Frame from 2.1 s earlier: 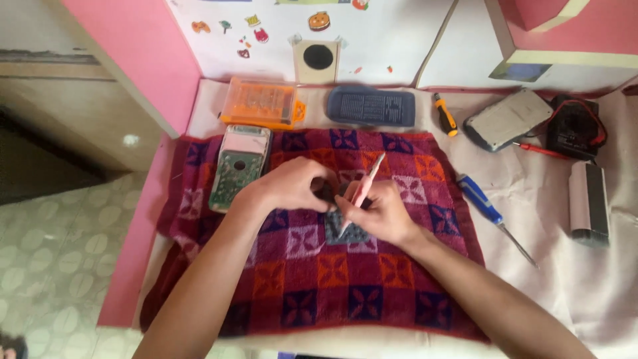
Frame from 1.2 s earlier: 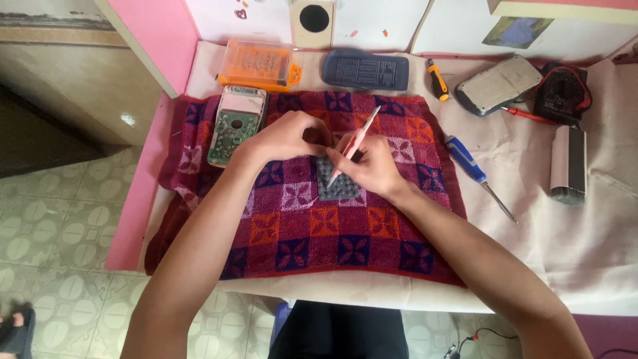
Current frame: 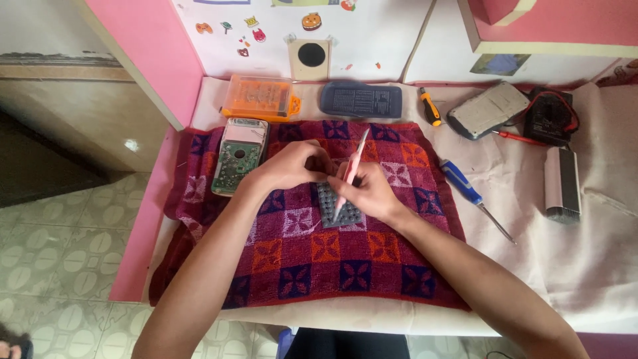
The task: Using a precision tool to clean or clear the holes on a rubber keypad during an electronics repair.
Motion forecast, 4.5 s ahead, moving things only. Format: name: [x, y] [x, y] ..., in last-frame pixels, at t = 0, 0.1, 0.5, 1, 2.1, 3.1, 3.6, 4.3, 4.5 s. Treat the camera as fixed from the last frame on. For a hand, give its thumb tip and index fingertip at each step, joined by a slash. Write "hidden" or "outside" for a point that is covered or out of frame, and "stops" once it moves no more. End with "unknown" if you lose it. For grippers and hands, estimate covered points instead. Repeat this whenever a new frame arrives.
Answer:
pink pen-shaped precision tool: [351, 174] [353, 172] [359, 164] [384, 149] [373, 165] [384, 171] [386, 169] stops
grey rubber keypad: [338, 201] [338, 201] [340, 202] [350, 184] stops
left hand: [330, 180]/[332, 169] [333, 180]/[333, 171] [333, 178]/[334, 169] [346, 160]/[352, 152] stops
right hand: [329, 186]/[335, 195] [329, 184]/[336, 190] [333, 172]/[340, 178] [355, 153]/[358, 162] [345, 167]/[350, 178] [356, 172]/[360, 182] [356, 174]/[358, 182] [357, 170]/[357, 181] [359, 171]/[363, 184]

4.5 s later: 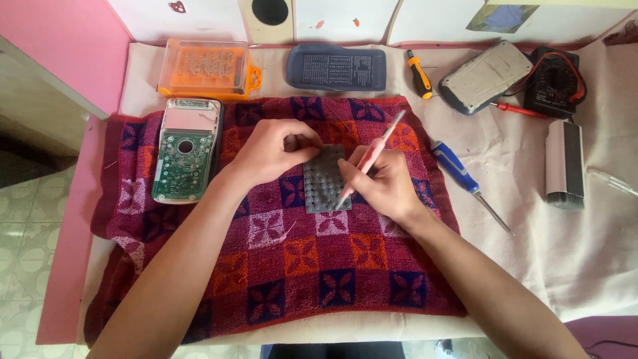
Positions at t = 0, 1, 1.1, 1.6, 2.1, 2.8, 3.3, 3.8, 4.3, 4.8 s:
right hand: [337, 166]/[342, 183] [339, 164]/[340, 178] [338, 171]/[341, 183] [342, 164]/[346, 176] [337, 153]/[339, 166] [333, 166]/[338, 176] [336, 165]/[339, 179] [337, 163]/[340, 178] [343, 162]/[344, 178] [347, 157]/[351, 172]

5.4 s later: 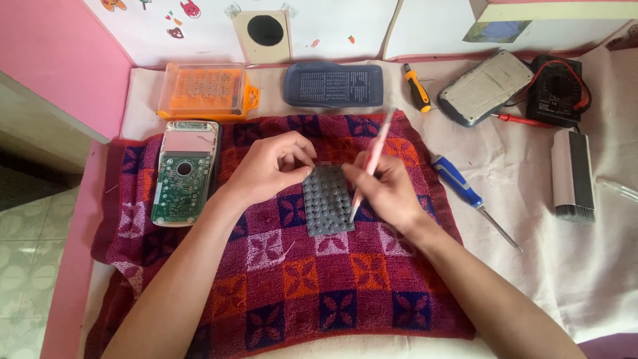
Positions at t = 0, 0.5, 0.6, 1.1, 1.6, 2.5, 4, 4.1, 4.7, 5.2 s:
pink pen-shaped precision tool: [372, 165] [375, 164] [374, 164] [376, 165] [373, 165] [377, 159] [391, 151] [380, 156] [398, 155] [406, 147]
grey rubber keypad: [328, 200] [328, 200] [328, 200] [329, 199] [330, 200] [331, 198] [335, 198] [334, 197] [340, 192] [342, 189]
right hand: [343, 170]/[349, 189] [349, 169]/[356, 186] [347, 169]/[351, 188] [352, 167]/[358, 186] [345, 171]/[351, 192] [348, 158]/[352, 178] [370, 138]/[364, 148] [355, 153]/[355, 171] [365, 147]/[358, 171] [375, 148]/[373, 168]

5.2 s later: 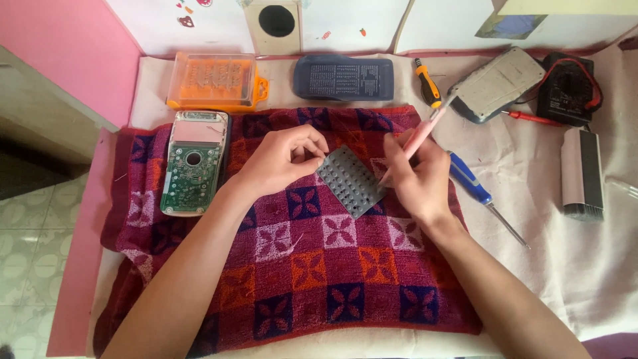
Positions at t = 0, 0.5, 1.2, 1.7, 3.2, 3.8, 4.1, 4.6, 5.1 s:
pink pen-shaped precision tool: [418, 140] [424, 141] [360, 182] [331, 195] [383, 178] [382, 170] [378, 164] [368, 166] [366, 165]
grey rubber keypad: [351, 182] [342, 182] [341, 235] stops
left hand: [318, 163]/[325, 151] [311, 170]/[320, 143] [318, 291]/[336, 271] [314, 213]/[322, 199] [311, 201]/[313, 195] stops
right hand: [386, 140]/[384, 160] [398, 133]/[394, 156] [378, 156]/[348, 145] [327, 215]/[353, 213] [344, 192]/[342, 180] [336, 186]/[340, 173] [336, 182]/[334, 174] [332, 187]/[332, 182] [332, 186]/[333, 182]

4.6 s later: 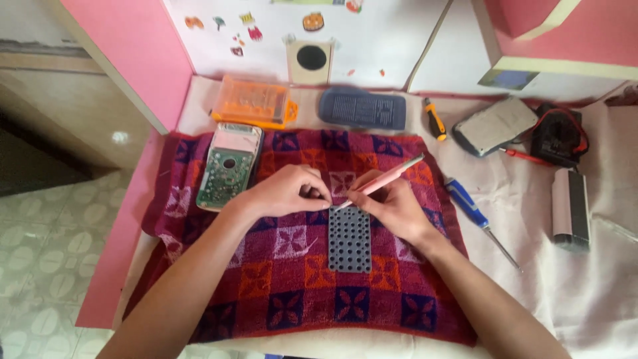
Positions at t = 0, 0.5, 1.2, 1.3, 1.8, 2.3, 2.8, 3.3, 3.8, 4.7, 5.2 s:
left hand: [326, 209]/[329, 204] [328, 209]/[329, 207] [325, 214]/[327, 206] [325, 211]/[329, 204] [327, 210]/[331, 205] [326, 209]/[330, 204] [326, 209]/[329, 205] [326, 209]/[330, 205] [325, 225]/[329, 205] stops

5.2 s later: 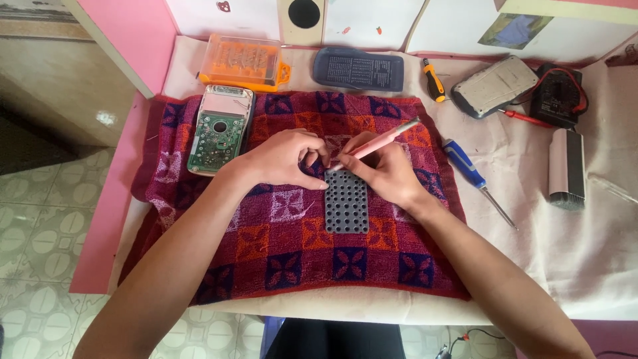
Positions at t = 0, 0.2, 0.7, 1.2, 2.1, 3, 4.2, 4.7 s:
left hand: [324, 190]/[325, 166] [324, 190]/[325, 165] [324, 191]/[326, 165] [324, 191]/[325, 163] [331, 208]/[325, 168] [328, 204]/[325, 169] stops
right hand: [340, 162]/[340, 158] [340, 160]/[341, 156] [340, 161]/[340, 159] [340, 159]/[342, 156] [339, 159]/[341, 156] [345, 154]/[346, 153] [343, 155]/[346, 155] [349, 152]/[350, 151]

